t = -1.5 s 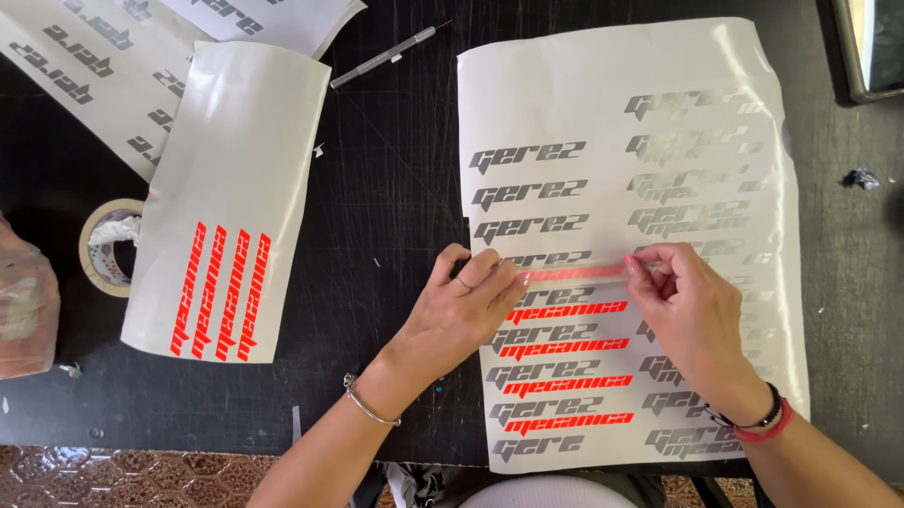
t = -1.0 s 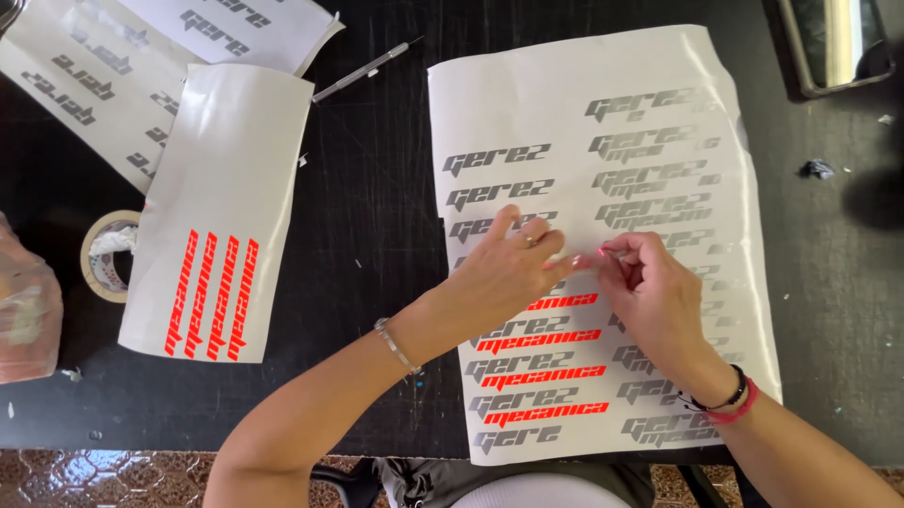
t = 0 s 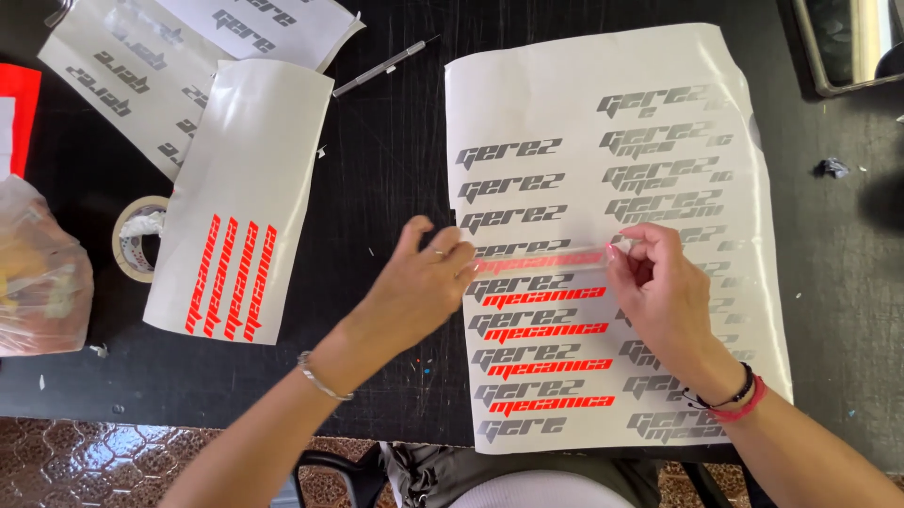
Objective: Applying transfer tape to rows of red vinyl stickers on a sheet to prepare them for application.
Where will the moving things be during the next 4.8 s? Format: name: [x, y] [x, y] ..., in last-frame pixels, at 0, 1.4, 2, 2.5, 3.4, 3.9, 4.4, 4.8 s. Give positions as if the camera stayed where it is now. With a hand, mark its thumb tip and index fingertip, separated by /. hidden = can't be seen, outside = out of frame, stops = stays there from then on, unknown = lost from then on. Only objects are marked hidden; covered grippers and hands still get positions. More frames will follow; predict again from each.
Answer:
transfer tape strip with red lettering: [541, 261] [589, 252] [575, 259] [567, 259] [551, 264] [546, 264] [554, 261] [560, 261]
left hand: [467, 275]/[468, 273] [567, 265]/[583, 264] [540, 272]/[548, 274] [539, 275]/[552, 271] [528, 277]/[536, 276] [509, 278]/[519, 274] [528, 278]/[535, 275] [543, 273]/[540, 283]
right hand: [613, 252]/[628, 240] [604, 248]/[635, 291] [599, 253]/[636, 295] [576, 251]/[631, 295] [566, 256]/[634, 294] [580, 228]/[631, 298] [584, 269]/[611, 291] [587, 272]/[612, 291]

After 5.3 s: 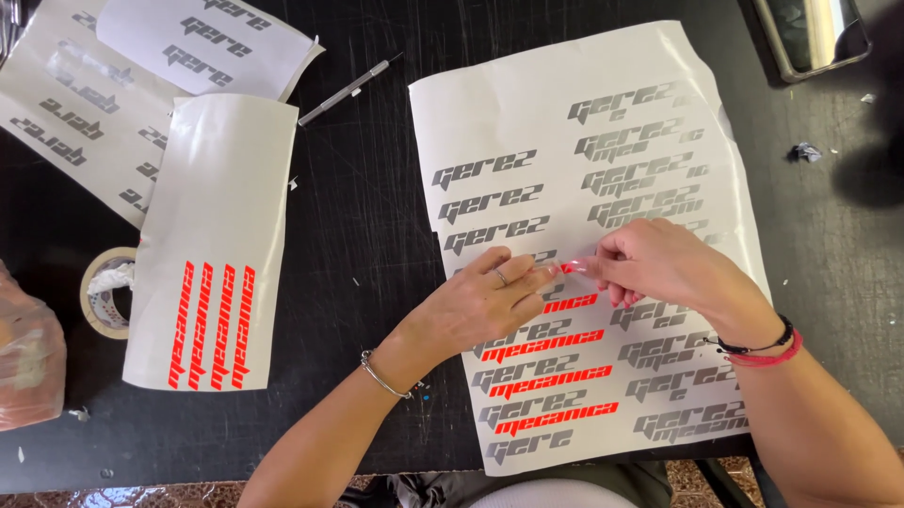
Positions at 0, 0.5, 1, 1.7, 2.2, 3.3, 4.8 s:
transfer tape strip with red lettering: [552, 270] [545, 270] [539, 274] [532, 276] [542, 271] [535, 274] [523, 277]
left hand: [541, 290]/[534, 301] [535, 298]/[524, 305] [517, 302]/[509, 309] [509, 293]/[508, 303] [533, 287]/[548, 287] [527, 292]/[525, 295] [493, 293]/[499, 299]
right hand: [578, 272]/[603, 297] [548, 263]/[599, 296] [549, 263]/[601, 296] [557, 255]/[602, 291] [551, 260]/[604, 294] [546, 258]/[607, 291] [540, 262]/[612, 293]

